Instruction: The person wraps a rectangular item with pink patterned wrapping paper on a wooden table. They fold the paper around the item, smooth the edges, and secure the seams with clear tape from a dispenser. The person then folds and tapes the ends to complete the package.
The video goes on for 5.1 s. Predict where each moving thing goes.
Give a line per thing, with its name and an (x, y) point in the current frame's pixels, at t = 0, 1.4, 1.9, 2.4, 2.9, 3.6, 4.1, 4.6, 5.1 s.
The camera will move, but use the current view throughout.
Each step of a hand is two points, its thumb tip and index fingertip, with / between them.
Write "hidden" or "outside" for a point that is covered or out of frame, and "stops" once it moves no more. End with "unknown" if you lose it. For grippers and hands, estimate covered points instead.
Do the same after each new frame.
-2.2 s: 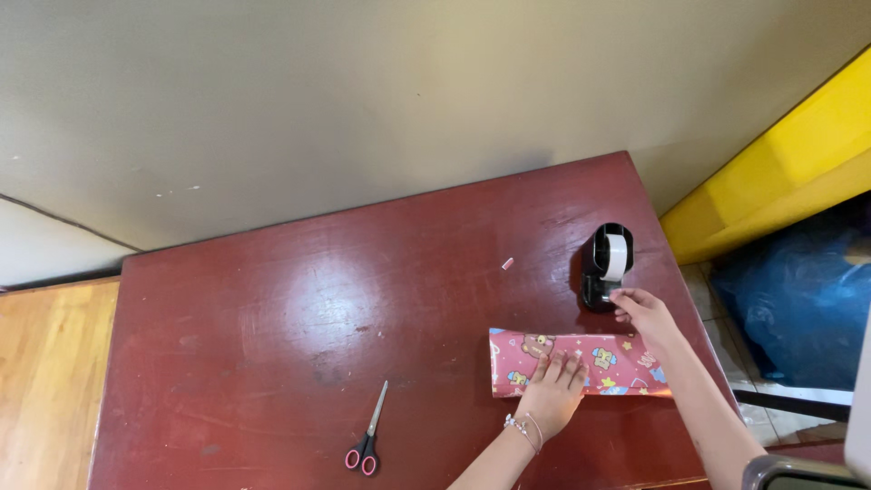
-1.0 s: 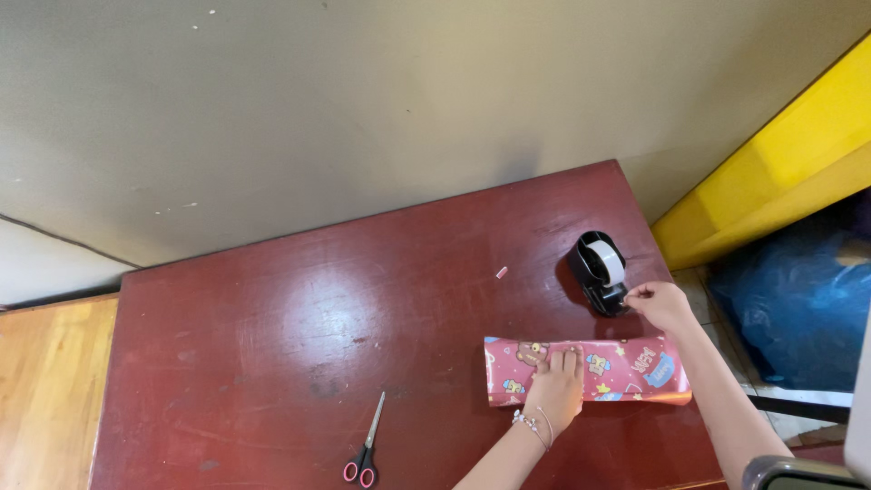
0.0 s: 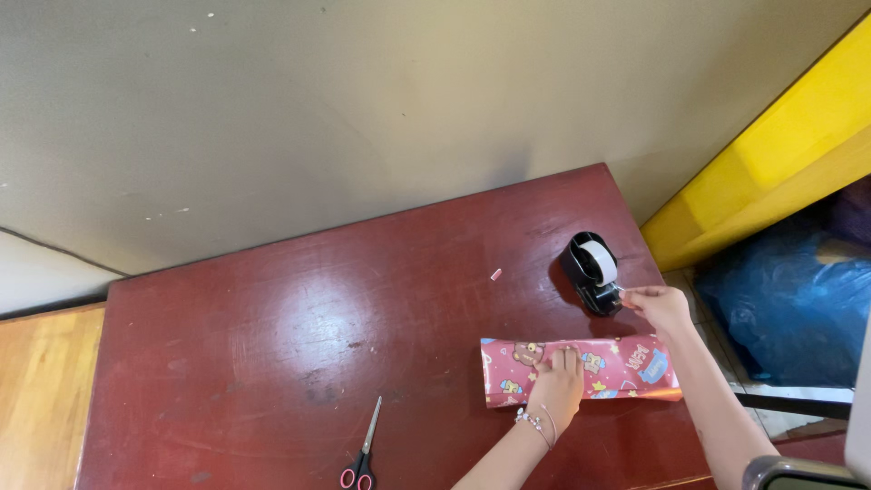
piece of clear tape: hidden hidden hidden hidden hidden hidden (627, 314) (636, 316) (587, 360)
left hand: (570, 389)/(571, 348) (570, 383)/(571, 351) (601, 391)/(574, 345) (600, 391)/(575, 347) (613, 390)/(605, 312) (609, 351)/(607, 288) (598, 345)/(611, 285) (604, 380)/(581, 322) (567, 401)/(566, 374)
right hand: (625, 295)/(625, 295) (626, 305)/(623, 293) (629, 303)/(624, 293) (627, 313)/(629, 297) (619, 311)/(628, 299) (626, 311)/(636, 300) (628, 318)/(634, 302) (642, 322)/(655, 301) (589, 381)/(581, 353)

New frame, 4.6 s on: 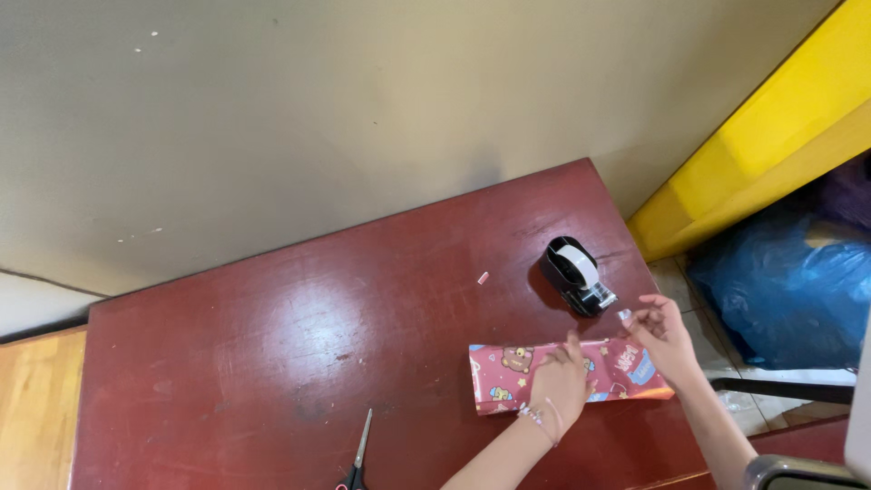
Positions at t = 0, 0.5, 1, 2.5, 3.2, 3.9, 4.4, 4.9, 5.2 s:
pink patterned wrapped package: (570, 374) (574, 370) (574, 370) (573, 372) (570, 372) (548, 370) (453, 402) (438, 395) (432, 392)
piece of clear tape: (625, 316) (578, 362) (572, 364) hidden hidden hidden hidden hidden hidden
left hand: (595, 383)/(570, 325) (558, 406)/(557, 379) (561, 407)/(557, 380) (562, 396)/(557, 379) (545, 394)/(555, 371) (531, 395)/(531, 372) (445, 410)/(430, 392) (428, 407)/(416, 384) (429, 423)/(386, 386)
right hand: (631, 322)/(643, 300) (581, 384)/(572, 356) (583, 390)/(569, 361) (577, 388)/(582, 367) (619, 349)/(629, 335) (547, 406)/(533, 338) (452, 409)/(449, 367) (450, 422)/(468, 353) (457, 416)/(487, 376)

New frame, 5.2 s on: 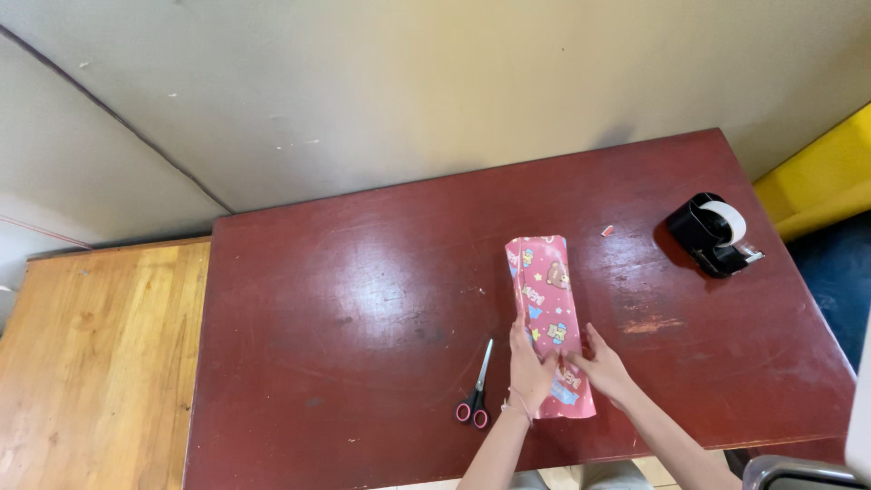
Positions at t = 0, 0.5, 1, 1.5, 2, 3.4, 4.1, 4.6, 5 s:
pink patterned wrapped package: (548, 325) (550, 325) (549, 310) (549, 308) (548, 307) (547, 304) (547, 305) (541, 328) (537, 329)
left hand: (554, 349)/(519, 308) (569, 378)/(520, 325) (575, 360)/(542, 313) (555, 399)/(518, 359) (555, 402)/(526, 357) (574, 351)/(584, 323) (587, 341)/(582, 311) (602, 341)/(600, 329) (596, 336)/(596, 338)
right hand: (565, 353)/(592, 323) (572, 365)/(588, 334) (576, 355)/(587, 318) (592, 390)/(602, 341) (596, 396)/(599, 341) (586, 351)/(595, 359) (613, 375)/(605, 335) (630, 349)/(613, 330) (606, 342)/(606, 335)

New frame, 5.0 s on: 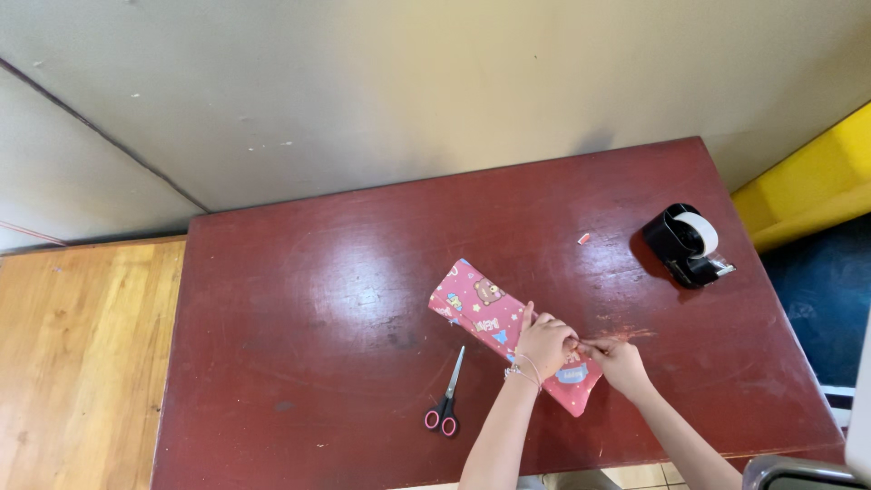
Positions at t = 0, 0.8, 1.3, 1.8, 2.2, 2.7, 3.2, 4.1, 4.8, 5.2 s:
pink patterned wrapped package: (516, 335) (515, 335) (515, 338) (530, 353) stops
left hand: (573, 343)/(573, 344) (574, 341)/(572, 344) (573, 342)/(572, 341) (588, 391)/(595, 349) (589, 373)/(593, 335) (590, 370)/(599, 341) (589, 371)/(599, 342) (590, 370)/(600, 340) (583, 372)/(590, 341) (583, 371)/(593, 338)
right hand: (583, 349)/(584, 342) (591, 360)/(592, 354) (605, 356)/(600, 352) (615, 358)/(632, 332) (606, 367)/(600, 351) (609, 367)/(604, 353) (615, 369)/(611, 354) (632, 357)/(627, 348) (598, 372)/(597, 360) (628, 364)/(626, 359)

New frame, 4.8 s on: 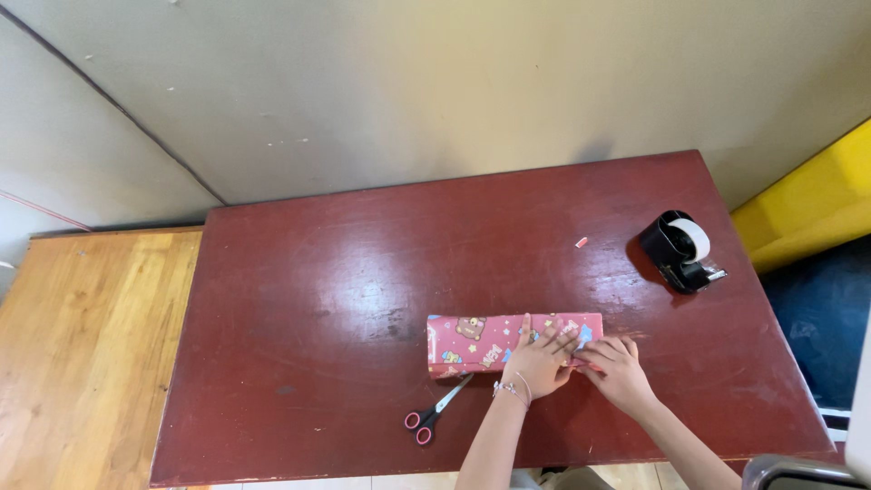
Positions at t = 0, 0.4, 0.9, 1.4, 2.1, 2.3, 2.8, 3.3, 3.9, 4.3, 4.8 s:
left hand: (567, 368)/(576, 338) (567, 367)/(578, 336) (536, 383)/(532, 317) (520, 368)/(523, 330) (512, 327)/(512, 300) (548, 350)/(552, 309) (575, 348)/(573, 313) (574, 343)/(581, 316) stops
right hand: (582, 369)/(581, 357) (612, 363)/(610, 358) (561, 384)/(550, 322) (562, 369)/(549, 325) (565, 338)/(560, 303) (568, 358)/(559, 313) (618, 340)/(614, 311) (594, 346)/(590, 333) (599, 339)/(594, 327) (631, 333)/(626, 314) (628, 328)/(621, 314)

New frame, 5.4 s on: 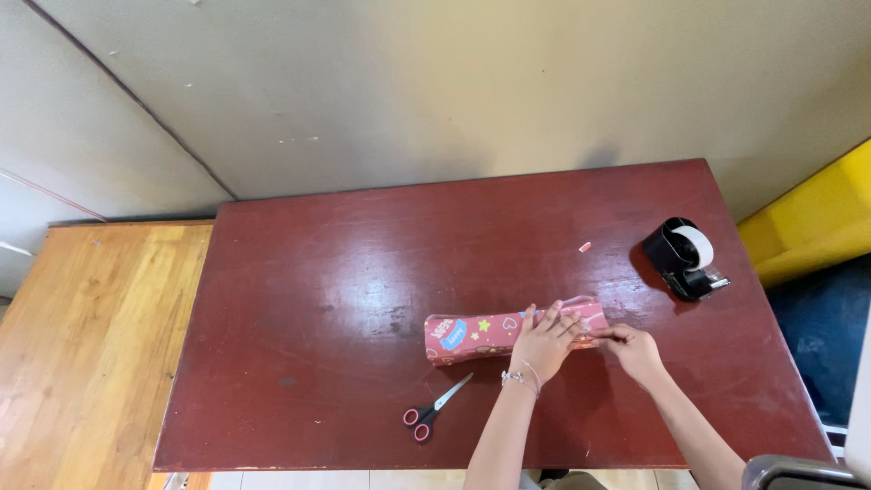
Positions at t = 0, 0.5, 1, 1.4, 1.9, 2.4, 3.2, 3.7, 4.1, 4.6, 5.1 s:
left hand: (574, 342)/(580, 320) (573, 355)/(586, 313) (535, 359)/(533, 313) (522, 329)/(516, 301) (562, 361)/(557, 318) (564, 347)/(562, 322) (565, 347)/(564, 320) (560, 347)/(561, 319) (524, 320)/(503, 286) (517, 318)/(515, 316) (486, 343)/(483, 334)
right hand: (598, 343)/(594, 335) (650, 318)/(649, 312) (615, 319)/(612, 309) (599, 329)/(599, 307) (583, 349)/(575, 329) (578, 350)/(573, 337) (621, 328)/(618, 321) (601, 338)/(598, 325) (569, 360)/(567, 366) (553, 348)/(559, 341) (556, 335)/(560, 332)

